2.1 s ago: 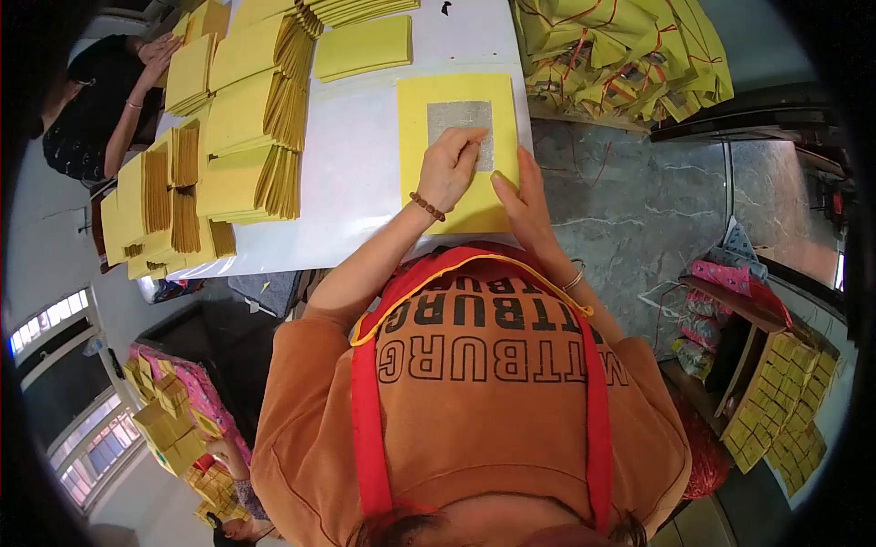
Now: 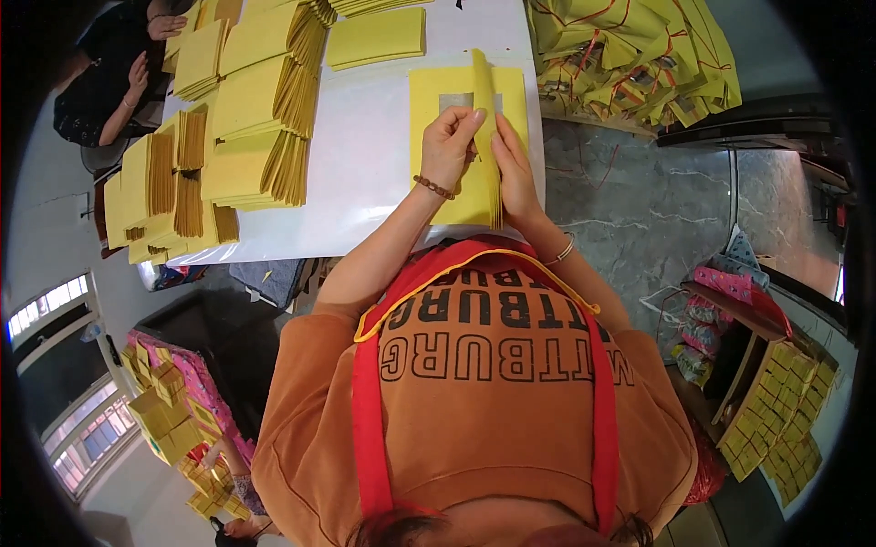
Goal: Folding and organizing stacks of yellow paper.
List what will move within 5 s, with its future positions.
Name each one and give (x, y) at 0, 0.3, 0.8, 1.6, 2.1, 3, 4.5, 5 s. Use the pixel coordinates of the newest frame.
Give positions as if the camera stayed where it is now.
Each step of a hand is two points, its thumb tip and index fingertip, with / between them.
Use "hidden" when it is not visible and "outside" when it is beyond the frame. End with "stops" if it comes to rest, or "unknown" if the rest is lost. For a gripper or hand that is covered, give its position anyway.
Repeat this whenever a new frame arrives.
left hand: (478, 114)/(479, 121) (483, 116)/(482, 120) (484, 119)/(483, 117) (480, 120)/(481, 106) (492, 131)/(485, 107) (491, 134)/(487, 111) (476, 129)/(472, 125) (487, 131)/(484, 111)
right hand: (496, 137)/(495, 116) (470, 159)/(494, 116) (467, 171)/(490, 115) (464, 176)/(486, 117) (464, 177)/(492, 115) (461, 180)/(494, 117) stops

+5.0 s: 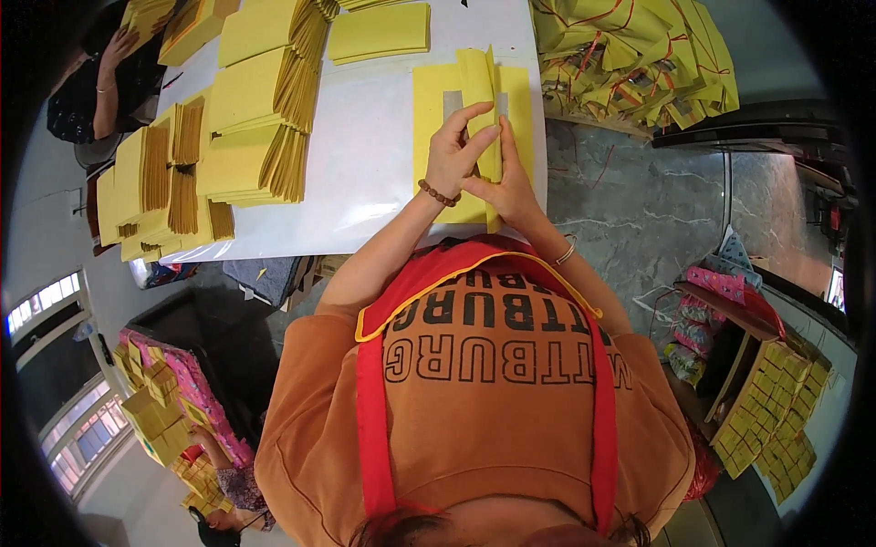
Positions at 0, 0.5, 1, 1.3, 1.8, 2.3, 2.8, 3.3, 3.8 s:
left hand: (492, 130)/(488, 109) (490, 129)/(485, 108) (472, 123)/(470, 106) (493, 131)/(488, 109) (491, 130)/(487, 109) (478, 126)/(474, 124) (476, 125)/(475, 110) (485, 126)/(479, 123) (481, 130)/(480, 106)
right hand: (461, 182)/(498, 118) (462, 180)/(496, 120) (461, 182)/(497, 120) (463, 182)/(500, 117) (475, 164)/(501, 117) (497, 154)/(500, 117) (491, 154)/(501, 119) (473, 165)/(495, 119) (512, 159)/(543, 131)

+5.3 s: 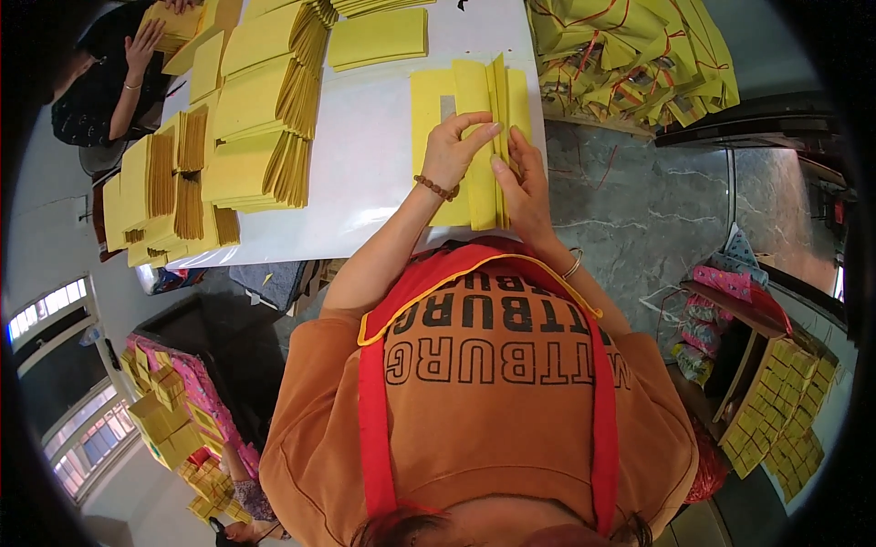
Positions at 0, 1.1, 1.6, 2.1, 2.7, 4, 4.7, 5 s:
batch of yellow paper sheets with silver foil square: (471, 145) (469, 144) (470, 144) (470, 144) (473, 143) (455, 133) (462, 103) (465, 99)
left hand: (493, 129)/(489, 121) (478, 123)/(477, 119) (494, 132)/(489, 117) (500, 135)/(491, 117) (487, 134)/(485, 128) (409, 102)/(403, 54) (400, 109)/(403, 90) (411, 101)/(407, 76)

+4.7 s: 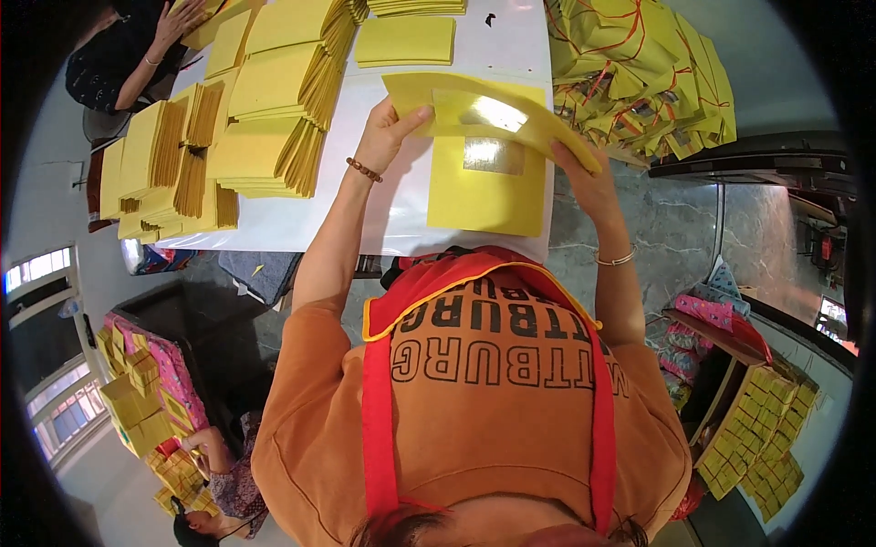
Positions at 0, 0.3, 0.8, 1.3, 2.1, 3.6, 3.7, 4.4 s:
batch of yellow paper sheets with silver foil square: (486, 114) (490, 109) (503, 111) (503, 163) (498, 163) (498, 141) stops
left hand: (426, 110)/(430, 93) (439, 104)/(437, 79) (475, 175)/(507, 148) (465, 208)/(482, 190) (454, 146)/(442, 159) (503, 179)/(511, 146) (501, 180)/(510, 147) (487, 183)/(499, 136)
right hand: (550, 155)/(546, 132) (556, 146)/(554, 129) (555, 155)/(554, 136) (548, 197)/(551, 173) (539, 174)/(550, 154) (485, 189)/(495, 154) (478, 193)/(489, 157) (474, 190)/(487, 150)

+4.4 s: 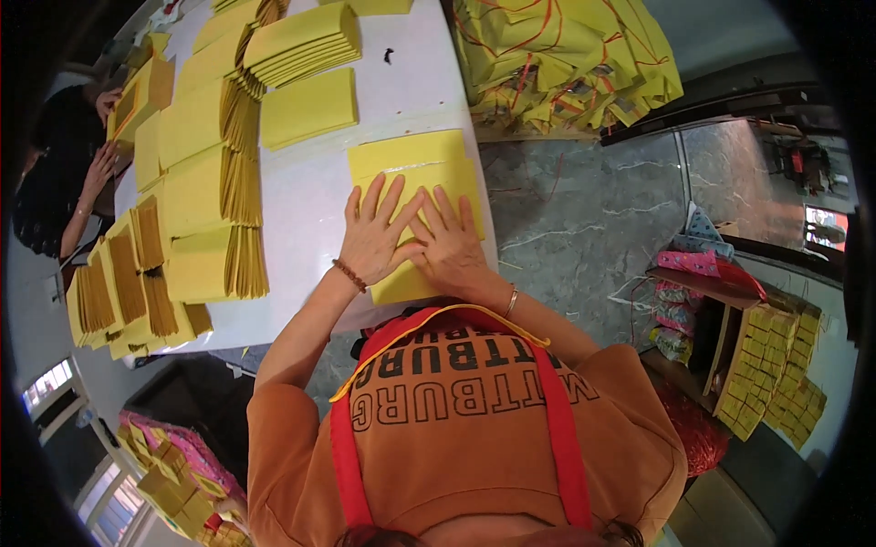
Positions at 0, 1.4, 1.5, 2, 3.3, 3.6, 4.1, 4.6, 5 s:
batch of yellow paper sheets with silver foil square: (416, 205) (355, 134) (310, 104) stops
batch of yellow paper sheets with silver foil square: (409, 150) (409, 150) (409, 150) (409, 150) (409, 150) (409, 150) (414, 205) stops
left hand: (421, 243)/(420, 193) (343, 162)/(356, 132) (295, 125)/(313, 93) (303, 132)/(318, 103) (310, 139)/(324, 93) (394, 195)/(408, 178) (419, 206)/(422, 191) (435, 197)/(432, 198) (429, 194)/(426, 203)
right hand: (411, 251)/(413, 209) (497, 206)/(493, 183) (475, 220)/(478, 196) (466, 227)/(476, 197) (486, 211)/(485, 192) (469, 228)/(477, 204) (455, 239)/(471, 206) (423, 259)/(435, 211) (461, 211)/(445, 195)

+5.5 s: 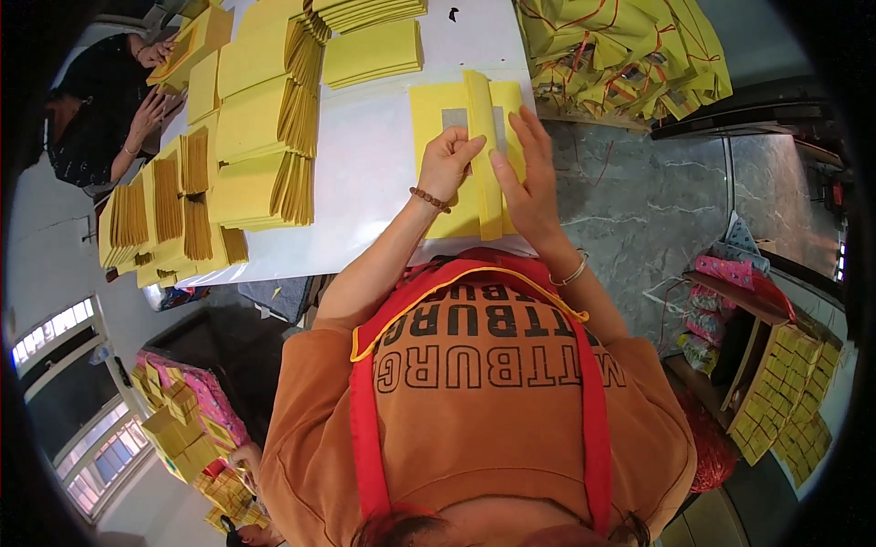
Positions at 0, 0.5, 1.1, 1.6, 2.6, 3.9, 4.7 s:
left hand: (481, 139)/(476, 145) (476, 131)/(476, 135) (490, 140)/(488, 138) (485, 140)/(487, 137) (498, 148)/(489, 124) (481, 144)/(481, 137) (497, 150)/(489, 126)
right hand: (497, 155)/(515, 117) (476, 163)/(496, 132) (469, 180)/(502, 133) (467, 186)/(498, 136) stops

